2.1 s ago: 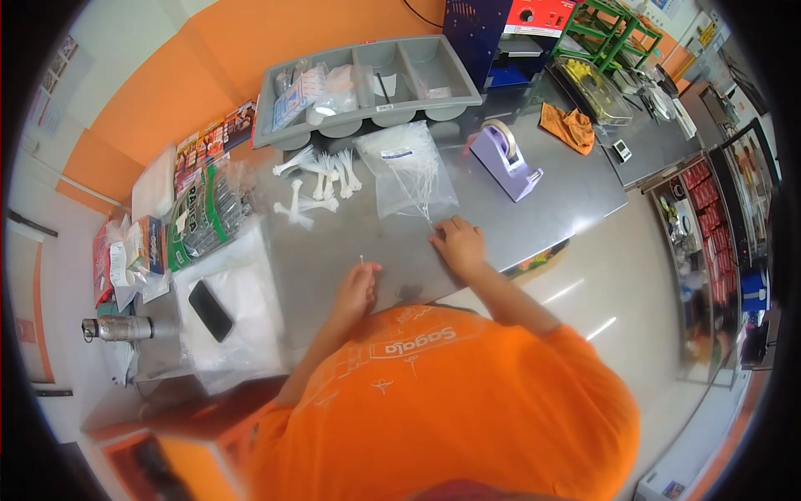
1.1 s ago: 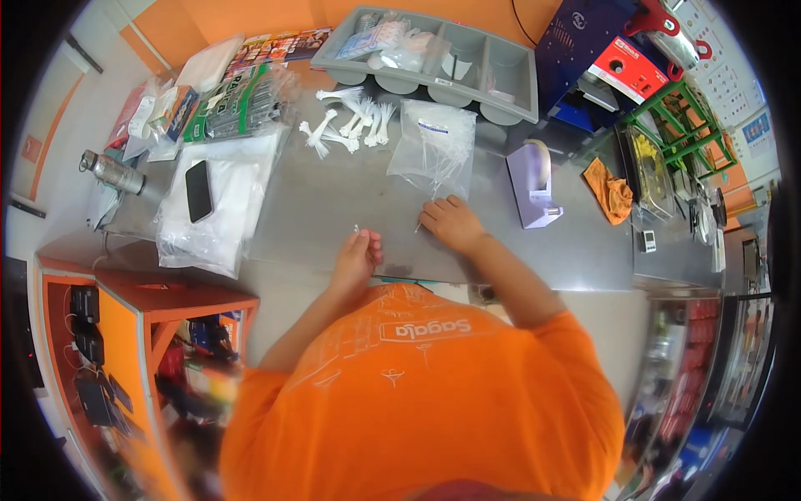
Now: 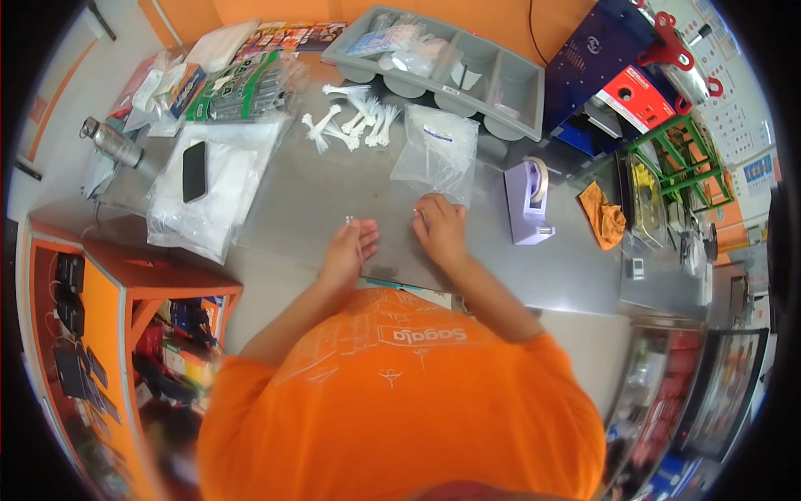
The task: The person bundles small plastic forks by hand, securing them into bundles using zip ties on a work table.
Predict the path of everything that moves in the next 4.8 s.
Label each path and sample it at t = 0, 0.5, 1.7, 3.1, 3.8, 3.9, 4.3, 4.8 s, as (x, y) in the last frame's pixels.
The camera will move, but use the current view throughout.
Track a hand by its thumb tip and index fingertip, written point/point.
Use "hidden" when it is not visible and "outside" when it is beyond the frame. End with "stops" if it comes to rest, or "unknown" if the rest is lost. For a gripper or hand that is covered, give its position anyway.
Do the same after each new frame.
bunch of white zip ties: (353, 227) (375, 234) (375, 216) (346, 235) (361, 210) (374, 209) (375, 210) (325, 200)
left hand: (355, 219)/(370, 224) (377, 232)/(385, 243) (386, 218)/(393, 218) (347, 228)/(361, 225) (371, 212)/(377, 211) (388, 210)/(393, 211) (389, 208)/(395, 207) (330, 192)/(336, 192)
right hand: (418, 216)/(421, 208) (387, 225)/(383, 213) (412, 223)/(416, 206) (404, 218)/(406, 212) (399, 210)/(395, 204) (396, 209)/(391, 200) (396, 214)/(394, 189) (403, 211)/(402, 204)

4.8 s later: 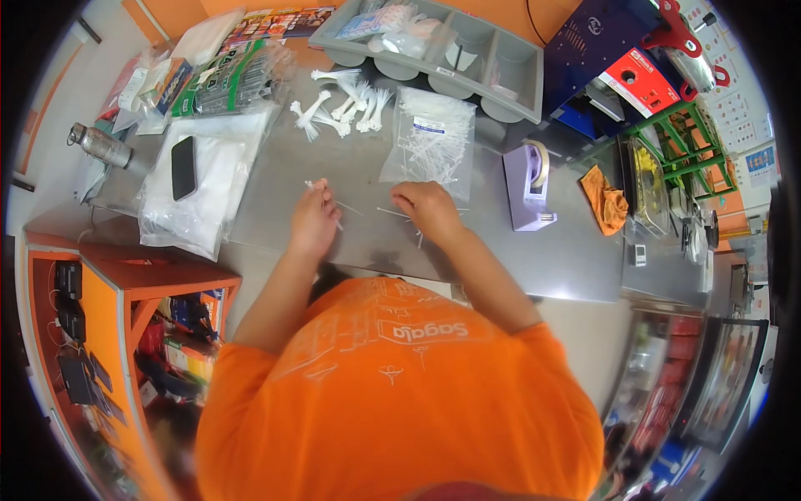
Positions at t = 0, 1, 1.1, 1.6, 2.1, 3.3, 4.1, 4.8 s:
bunch of white zip ties: (315, 190) (335, 200) (333, 198) (364, 211) (378, 242) (356, 205) (343, 213) (334, 214)
white zip tie: (393, 212) (384, 197) (383, 197) (374, 206) hidden hidden hidden hidden
left hand: (319, 183)/(327, 182) (337, 203)/(345, 205) (328, 202)/(328, 196) (365, 210)/(378, 216) (385, 238)/(392, 249) (369, 198)/(376, 199) (348, 209)/(355, 214) (337, 205)/(348, 213)
right hand: (397, 200)/(396, 192) (390, 172)/(389, 170) (390, 171)/(389, 171) (385, 195)/(381, 196) (386, 242)/(371, 225) (382, 210)/(378, 215) (418, 189)/(420, 189) (384, 231)/(387, 226)

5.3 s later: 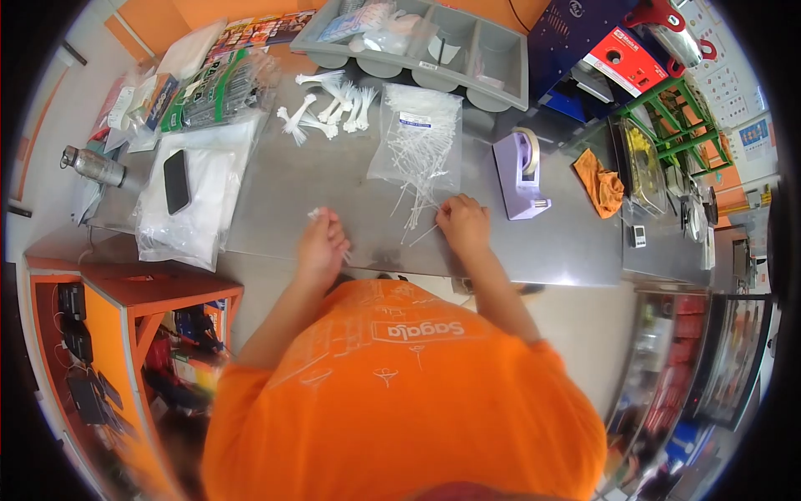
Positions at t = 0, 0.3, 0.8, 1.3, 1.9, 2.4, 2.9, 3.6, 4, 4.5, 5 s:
bunch of white zip ties: (319, 218) (326, 219) (334, 223) (339, 204) (296, 200) (297, 202) (294, 203) (312, 210) (332, 209) (321, 210) (355, 225)
left hand: (322, 208)/(333, 218) (332, 212)/(341, 218) (354, 213)/(361, 208) (346, 194)/(355, 196) (304, 186)/(309, 186) (307, 187)/(315, 187) (301, 190)/(311, 191) (313, 212)/(314, 217) (334, 205)/(345, 216) (319, 201)/(336, 208) (360, 215)/(370, 231)
right hand: (444, 214)/(448, 212) (437, 214)/(441, 211) (376, 233)/(374, 234) (361, 209)/(362, 205) (352, 215)/(349, 213) (350, 224)/(351, 218) (347, 226)/(350, 222) (390, 217)/(388, 213) (366, 218)/(360, 217) (359, 211)/(355, 192) (364, 236)/(368, 196)

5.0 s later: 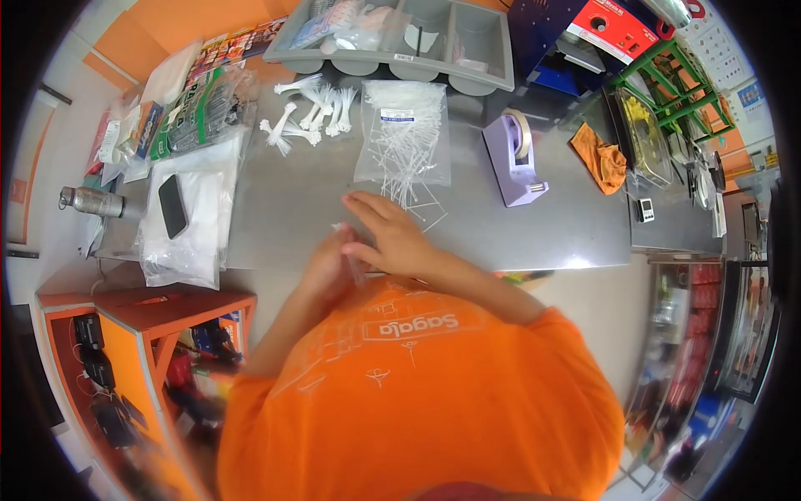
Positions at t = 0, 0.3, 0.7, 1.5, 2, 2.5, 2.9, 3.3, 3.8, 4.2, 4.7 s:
bunch of white zip ties: (343, 233) (337, 236) (324, 227) (319, 232) (351, 227) (348, 245) (327, 240) (334, 234) (328, 229) (338, 246) (312, 235)
left hand: (347, 222)/(358, 237) (345, 232)/(356, 237) (332, 223)/(343, 223) (330, 228)/(338, 229) (360, 218)/(377, 218) (357, 238)/(365, 249) (341, 235)/(348, 241) (346, 229)/(357, 235) (340, 220)/(355, 223) (352, 242)/(362, 252) (321, 229)/(332, 229)
right hand: (350, 244)/(349, 203) (423, 231)/(420, 221) (416, 222)/(417, 220) (442, 211)/(445, 209) (377, 238)/(376, 232) (376, 222)/(376, 200) (434, 229)/(447, 222) (440, 234)/(446, 231) (439, 254)/(436, 248) (381, 238)/(379, 230) (386, 227)/(385, 222)

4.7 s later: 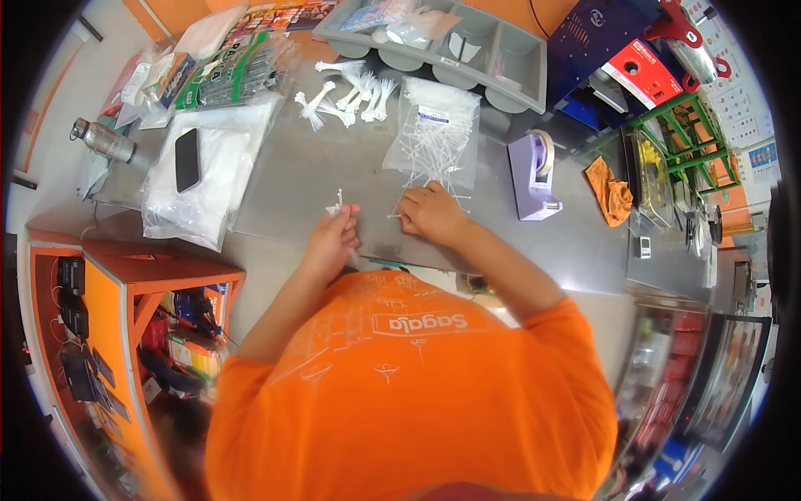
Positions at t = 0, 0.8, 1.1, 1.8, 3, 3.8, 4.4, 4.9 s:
bunch of white zip ties: (335, 210) (334, 207) (327, 210) (357, 228) (369, 203) (362, 223) (350, 219) (342, 222)
left hand: (346, 206)/(356, 209) (349, 198)/(355, 199) (341, 201)/(348, 201) (366, 225)/(373, 235) (390, 197)/(396, 200) (375, 216)/(382, 232) (361, 211)/(370, 225) (354, 215)/(363, 228)
right hand: (408, 217)/(408, 211) (385, 207)/(392, 203) (375, 213)/(375, 205) (361, 201)/(361, 191) (470, 227)/(466, 222) (464, 212)/(470, 202) (475, 204)/(479, 199) (481, 211)/(489, 204)

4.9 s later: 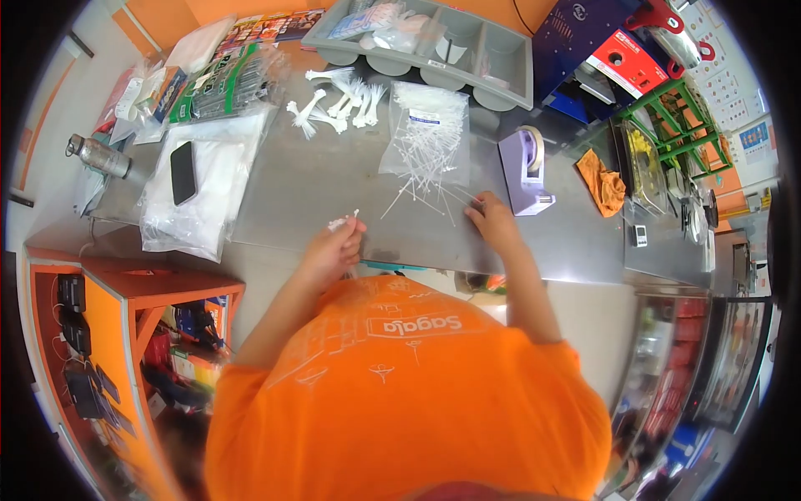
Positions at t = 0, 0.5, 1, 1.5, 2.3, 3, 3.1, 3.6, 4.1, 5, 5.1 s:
bunch of white zip ties: (339, 225) (335, 219) (349, 224) (358, 241) (345, 215) (347, 210) (346, 211) (351, 212) (351, 214) (350, 224) (351, 223)
left hand: (351, 218)/(360, 230) (351, 214)/(362, 218) (356, 210)/(368, 227) (376, 239)/(385, 251) (361, 212)/(370, 219) (362, 207)/(369, 213) (362, 208)/(369, 216) (365, 210)/(372, 218) (367, 213)/(373, 222) (361, 222)/(369, 233) (362, 222)/(369, 234)
right hand: (475, 208)/(483, 201) (475, 229)/(480, 228) (394, 248)/(393, 244) (383, 260)/(374, 249) (442, 215)/(446, 214) (465, 226)/(472, 226) (468, 232)/(473, 230) (481, 234)/(485, 231) (467, 223)/(469, 220) (424, 194)/(423, 190) (417, 195)/(415, 191)

